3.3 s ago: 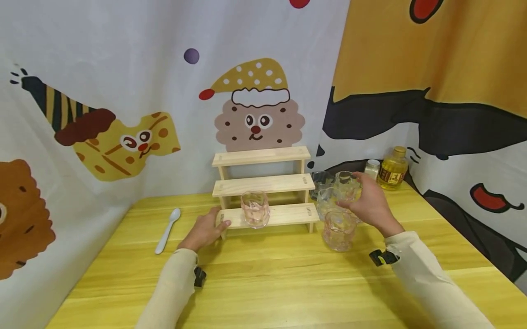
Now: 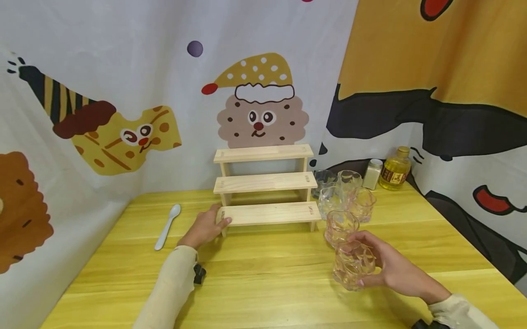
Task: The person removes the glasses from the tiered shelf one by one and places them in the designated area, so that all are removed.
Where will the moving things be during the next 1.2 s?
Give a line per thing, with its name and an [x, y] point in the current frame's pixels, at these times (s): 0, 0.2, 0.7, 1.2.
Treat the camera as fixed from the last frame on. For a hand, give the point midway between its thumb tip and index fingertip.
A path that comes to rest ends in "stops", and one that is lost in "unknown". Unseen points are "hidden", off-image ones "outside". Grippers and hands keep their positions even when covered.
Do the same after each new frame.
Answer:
pink-tinted textured glass: [354, 265] [371, 266] [387, 239] hidden
right hand: [352, 261] [369, 262] [384, 237] unknown

